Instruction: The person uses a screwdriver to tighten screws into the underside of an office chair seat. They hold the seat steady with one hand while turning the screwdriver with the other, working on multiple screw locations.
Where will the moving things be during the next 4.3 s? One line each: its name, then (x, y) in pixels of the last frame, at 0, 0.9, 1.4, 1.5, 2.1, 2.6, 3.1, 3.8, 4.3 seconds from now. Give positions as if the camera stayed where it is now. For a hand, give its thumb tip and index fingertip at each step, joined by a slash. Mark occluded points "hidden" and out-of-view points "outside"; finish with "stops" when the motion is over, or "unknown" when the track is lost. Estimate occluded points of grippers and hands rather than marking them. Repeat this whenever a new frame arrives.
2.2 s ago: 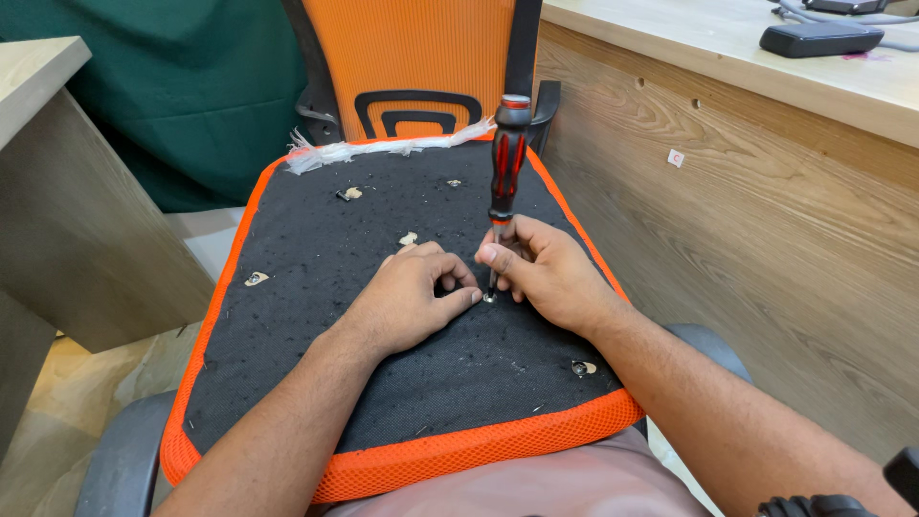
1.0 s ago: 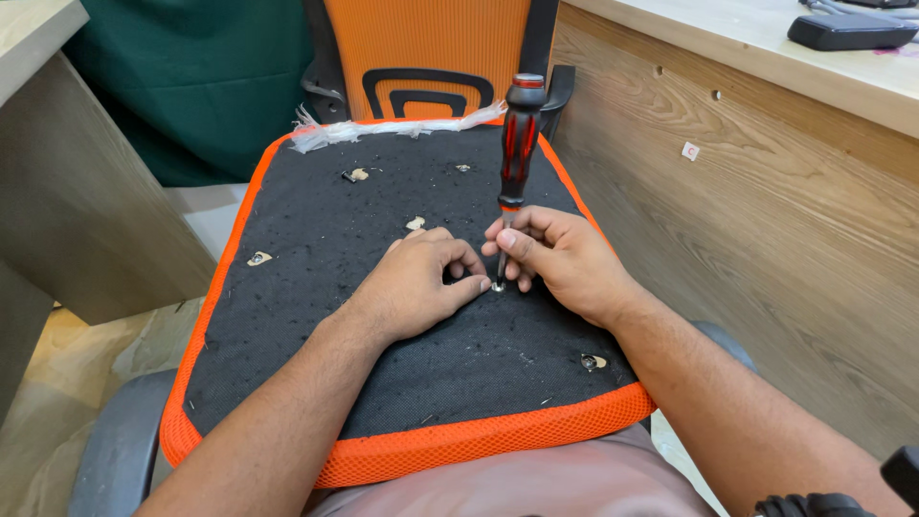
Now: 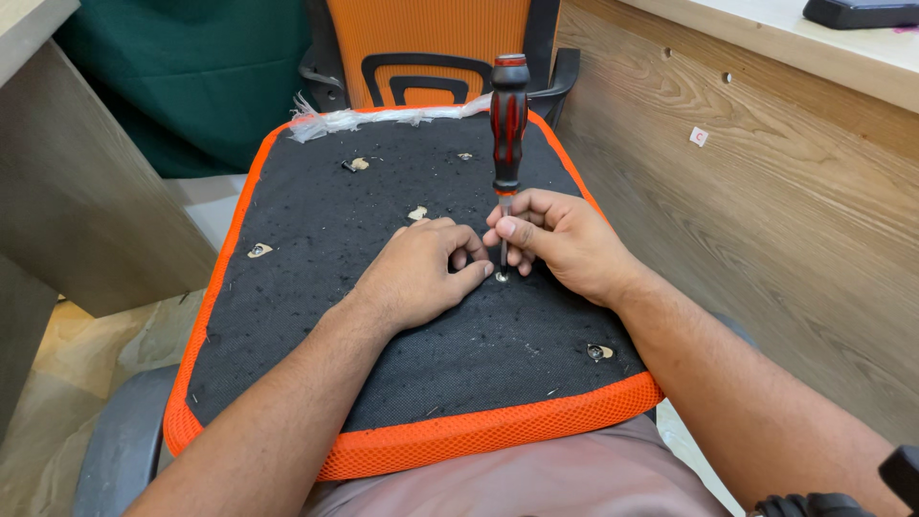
red and black screwdriver: (507, 148) (514, 152) (527, 149) (521, 149) (521, 150) (523, 152) (524, 149) (510, 150) (513, 151)

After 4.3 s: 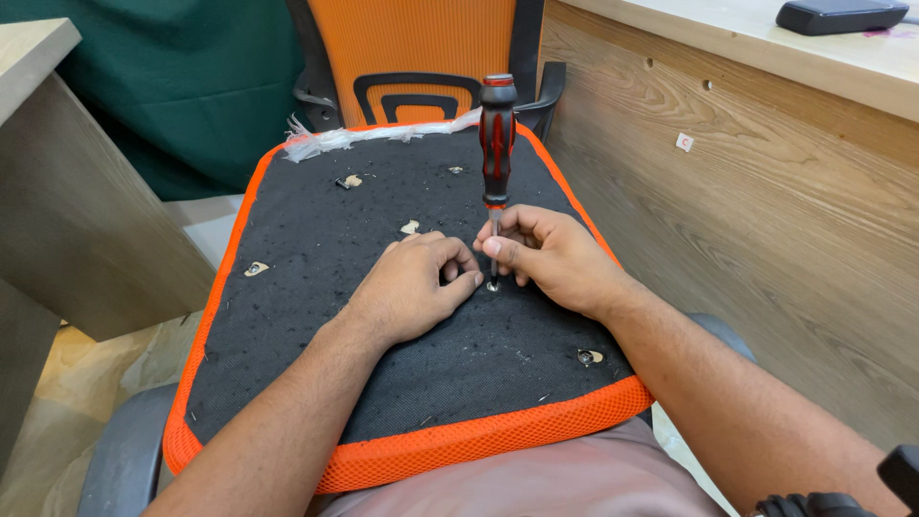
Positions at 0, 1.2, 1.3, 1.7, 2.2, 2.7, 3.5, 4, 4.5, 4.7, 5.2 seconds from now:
red and black screwdriver: (497, 165) (511, 163) (507, 165) (501, 165) (509, 168) (518, 168) (618, 132) (619, 130) (630, 122) (625, 118) (611, 115)
black screw: (492, 279) (493, 278) (492, 279) (492, 279) (492, 279) (493, 280) (498, 256) stops
left hand: (473, 283)/(466, 284) (473, 283)/(464, 282) (474, 282)/(465, 282) (472, 283)/(464, 284) (473, 283)/(462, 283) (473, 283)/(464, 284) (459, 266)/(452, 264) (454, 251)/(451, 253) (520, 250)/(510, 239) (544, 234)/(536, 213) (579, 213)/(571, 207)
right hand: (491, 242)/(482, 240) (492, 240)/(493, 246) (486, 243)/(498, 246) (487, 245)/(493, 244) (482, 252)/(490, 247) (486, 249)/(494, 248) (573, 172)/(569, 180) (570, 175)/(564, 182) (584, 166)/(578, 173) stops

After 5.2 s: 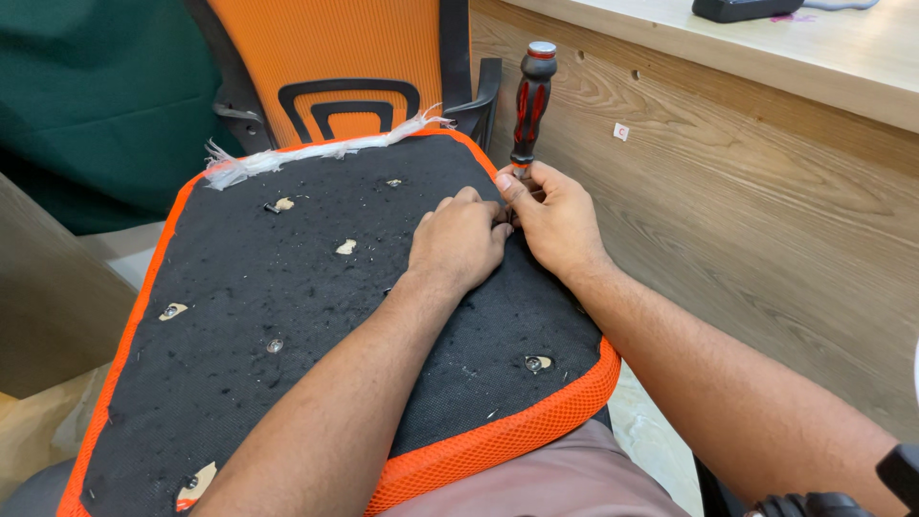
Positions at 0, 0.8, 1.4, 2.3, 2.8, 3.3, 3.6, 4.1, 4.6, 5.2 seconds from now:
red and black screwdriver: (527, 126) (527, 128) (513, 122) (511, 118) (491, 123) (506, 120) (505, 121) (516, 119) stops
right hand: (502, 178)/(502, 184) (505, 152)/(513, 126) (497, 146)/(491, 134) (507, 145)/(501, 134) (495, 149)/(478, 140) (503, 149)/(492, 144) (506, 153)/(498, 139) (499, 182)/(497, 175) (508, 180)/(496, 181) (501, 156)/(503, 146)

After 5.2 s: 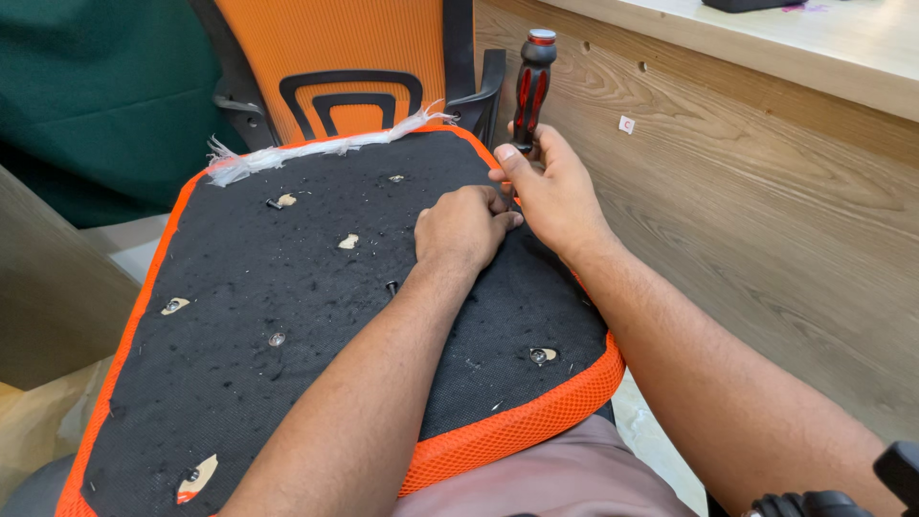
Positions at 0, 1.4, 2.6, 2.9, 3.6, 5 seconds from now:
left hand: (521, 221)/(499, 222) (522, 217)/(512, 208) (516, 211)/(513, 201) (516, 210)/(505, 212) (511, 210)/(504, 204) (515, 207)/(515, 195)
right hand: (506, 149)/(508, 139) (527, 147)/(524, 128) (519, 146)/(513, 133) (513, 146)/(509, 131) (511, 146)/(501, 137) (511, 142)/(498, 137)

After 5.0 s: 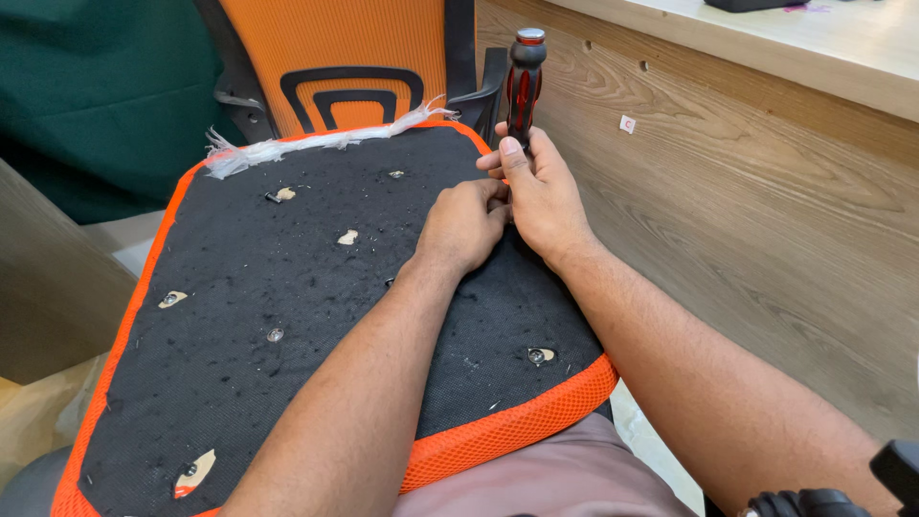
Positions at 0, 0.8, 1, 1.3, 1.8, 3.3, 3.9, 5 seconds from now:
red and black screwdriver: (520, 112) (521, 102) (514, 110) (504, 112) (502, 117) (516, 107) (518, 114) (531, 111)
left hand: (512, 206)/(513, 194) (519, 216)/(502, 210) (513, 220)/(499, 219) (515, 221)/(498, 216) (515, 221)/(497, 223) (512, 249)/(506, 226) (511, 251)/(505, 229) (509, 250)/(499, 222)
right hand: (508, 141)/(496, 136) (504, 154)/(512, 138) (498, 159)/(502, 143) (493, 147)/(513, 128) (508, 150)/(495, 137) (541, 103)/(500, 137) (537, 97)/(517, 160) (539, 123)/(510, 142)

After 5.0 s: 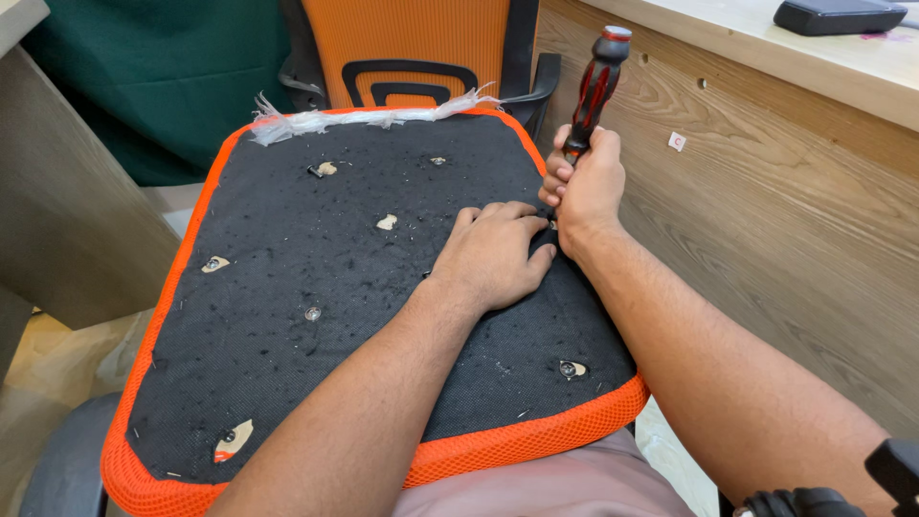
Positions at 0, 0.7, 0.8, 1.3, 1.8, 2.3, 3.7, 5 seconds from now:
left hand: (547, 253)/(539, 224) (558, 231)/(544, 223) (557, 230)/(545, 220) (560, 235)/(544, 230) (558, 230)/(544, 228) (557, 228)/(545, 221) (557, 205)/(547, 207) (498, 169)/(528, 168)
right hand: (593, 128)/(560, 144) (618, 116)/(574, 134) (609, 111)/(574, 133) (610, 105)/(569, 146) (603, 73)/(580, 125) (568, 91)/(566, 120) (568, 118)/(590, 100) (602, 123)/(570, 144)

